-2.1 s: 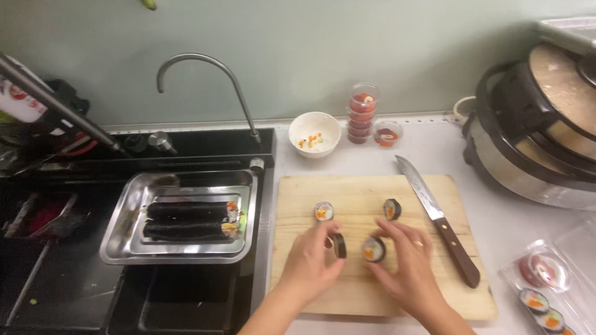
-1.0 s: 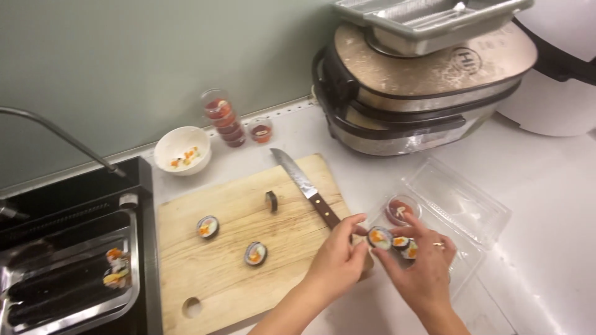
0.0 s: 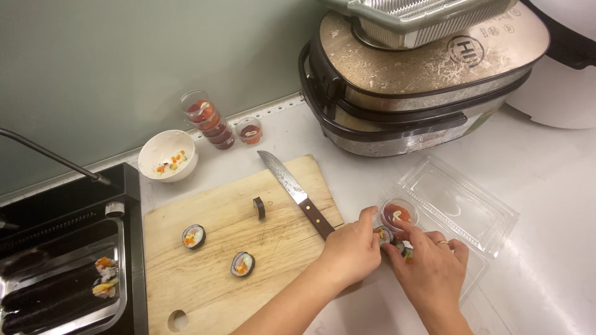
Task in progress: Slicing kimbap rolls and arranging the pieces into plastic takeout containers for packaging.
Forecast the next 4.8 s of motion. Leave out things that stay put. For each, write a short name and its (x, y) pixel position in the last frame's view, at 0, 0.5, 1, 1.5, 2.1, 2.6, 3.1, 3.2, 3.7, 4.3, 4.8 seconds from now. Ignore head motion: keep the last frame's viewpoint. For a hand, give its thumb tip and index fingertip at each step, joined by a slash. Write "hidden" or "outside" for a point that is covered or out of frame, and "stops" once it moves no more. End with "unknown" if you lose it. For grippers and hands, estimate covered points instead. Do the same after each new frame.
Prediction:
kimbap slice: (383, 235) (385, 236) (385, 236) (381, 238) (382, 234) (376, 236) (397, 244) (420, 254) outside outside outside
clear plastic takeout container: (445, 228) (445, 228) (445, 228) (445, 228) (445, 228) (433, 229) (446, 242) (473, 243) outside outside outside
small cup of red sauce: (398, 214) (398, 214) (398, 214) (398, 214) (398, 214) (398, 214) (418, 225) (444, 232) outside outside outside
left hand: (373, 237)/(369, 209) (376, 239)/(370, 213) (376, 240)/(369, 210) (370, 238)/(372, 202) (373, 237)/(373, 216) (370, 223)/(364, 203) (379, 225)/(384, 203) (406, 237)/(404, 213) outside outside outside
right hand: (389, 245)/(400, 226) (392, 244)/(401, 229) (391, 243)/(399, 229) (390, 249)/(393, 232) (396, 260)/(407, 248) (440, 246)/(452, 240) (504, 276)/(515, 260) (546, 291)/(554, 267) outside outside outside

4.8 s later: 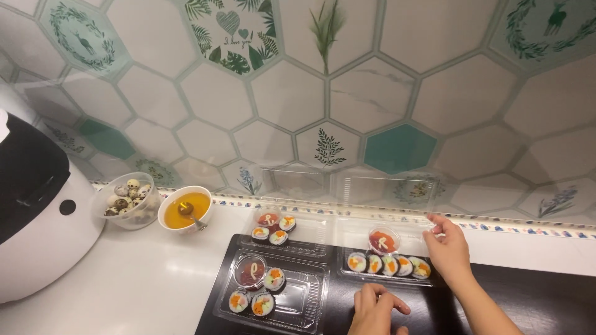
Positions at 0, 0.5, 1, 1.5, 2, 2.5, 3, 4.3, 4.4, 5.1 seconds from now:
clear plastic takeout container: (386, 233) (385, 225) (386, 223) (354, 228) hidden hidden hidden hidden hidden hidden
small cup of red sauce: (383, 242) (383, 242) (360, 232) (334, 256) hidden hidden hidden hidden hidden hidden
left hand: (400, 329)/(402, 313) (379, 299)/(382, 281) (381, 297)/(384, 281) outside/(293, 326) unknown
right hand: (428, 236)/(429, 218) (403, 227)/(412, 228) (375, 225)/(386, 235) (325, 243)/(324, 239) outside outside outside outside outside outside

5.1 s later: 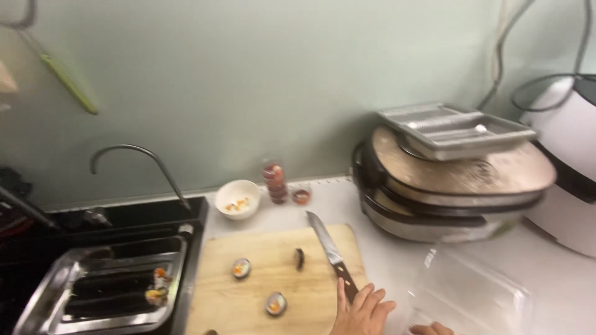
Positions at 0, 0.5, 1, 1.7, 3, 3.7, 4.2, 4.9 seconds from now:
kimbap slice: (241, 269) (241, 269) (241, 269) (241, 269) (241, 269) (334, 287) outside outside
clear plastic takeout container: (466, 302) (444, 310) stops
small cup of red sauce: (301, 195) (301, 195) (320, 205) (421, 303) (403, 292) stops
left hand: (385, 317)/(388, 302) (304, 282)/(306, 255) (319, 304)/(328, 277) (397, 334)/(402, 329) (213, 286)/(210, 265) (317, 298)/(320, 282) outside outside
right hand: outside (322, 209)/(332, 203) (330, 203)/(335, 202) (432, 292)/(433, 293) (271, 289)/(245, 265) (333, 302)/(347, 264) outside outside/(459, 332)

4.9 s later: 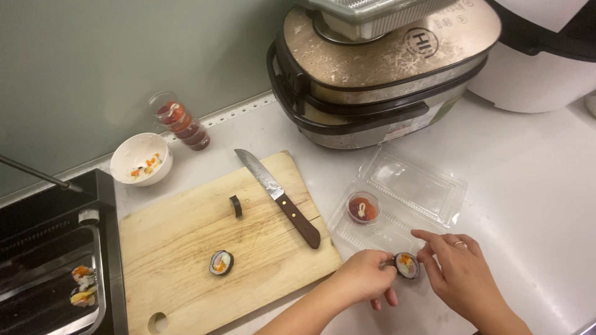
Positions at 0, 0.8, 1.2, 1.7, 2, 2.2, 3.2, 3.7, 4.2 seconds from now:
kimbap slice: (221, 263) (221, 263) (221, 263) (221, 263) (221, 263) (221, 263) (221, 263) (201, 273) (360, 247)
kimbap slice: (406, 265) hidden hidden (396, 271) stops
kimbap slice: (236, 206) (236, 206) (239, 225) (252, 234) (305, 232) (388, 252) (372, 266) stops
left hand: (387, 272)/(396, 266) (200, 256)/(205, 239) (209, 252)/(212, 235) (228, 244)/(235, 235) (286, 244)/(292, 231) (359, 256)/(369, 248) (236, 249)/(250, 235) (187, 294)/(178, 287) (341, 255)/(346, 242)
right hand: (422, 256)/(415, 237) (243, 227)/(221, 197) (241, 238)/(219, 212) (256, 244)/(246, 214) (312, 250)/(315, 212) (395, 266)/(407, 227) (334, 266)/(334, 234) (200, 288)/(175, 255) (354, 266)/(380, 228)

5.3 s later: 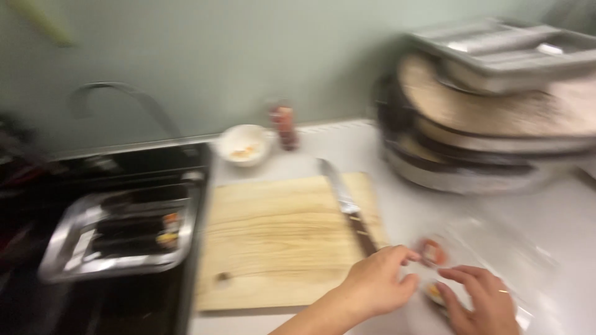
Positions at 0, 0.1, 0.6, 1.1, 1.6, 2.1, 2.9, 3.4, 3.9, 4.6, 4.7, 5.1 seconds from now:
whole kimbap roll: (135, 227) (135, 227) (135, 227) (154, 227) (136, 216) (256, 220) (274, 216) (283, 212) stops
wooden-handled knife: (352, 212) (352, 212) (352, 212) (352, 212) (352, 212) (352, 212) (357, 231) (344, 244) (347, 246) (347, 246) (346, 242) (340, 241)
left hand: (410, 278)/(410, 262) (379, 262)/(370, 260) (140, 231)/(144, 209) (143, 236)/(149, 222) (129, 229)/(130, 210) (248, 227)/(247, 209) (309, 225)/(305, 205) (320, 214)/(315, 200) stops
right hand: (437, 291)/(440, 275) (400, 279)/(402, 265) (166, 237)/(170, 225) (163, 234)/(172, 220) (145, 224)/(147, 208) (287, 226)/(303, 195) (347, 244)/(347, 244) (338, 259)/(352, 261) (339, 261)/(352, 263) (340, 260)/(355, 263) (338, 257)/(352, 263) (332, 253)/(345, 258)

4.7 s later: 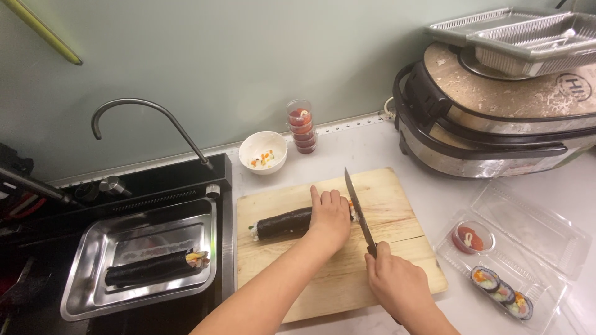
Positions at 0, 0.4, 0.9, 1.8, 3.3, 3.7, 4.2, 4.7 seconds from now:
whole kimbap roll: (304, 221) (304, 222) (304, 220) (295, 209) (294, 228) stops
wooden-handled knife: (370, 241) (362, 240) (357, 233) (385, 241) (366, 250) (353, 237) (365, 246) (350, 229)
left hand: (342, 217)/(335, 203) (343, 217)/(334, 201) (344, 214)/(336, 200) (301, 219)/(293, 203) (326, 222)/(321, 206) (329, 217)/(323, 204) (337, 220)/(324, 205) (330, 218)/(323, 204)
right hand: (369, 258)/(383, 262) (362, 254)/(375, 257) (358, 247)/(370, 256) (386, 253)/(387, 270) (367, 266)/(381, 264) (354, 248)/(367, 253) (366, 260)/(380, 262) (353, 242)/(365, 246)

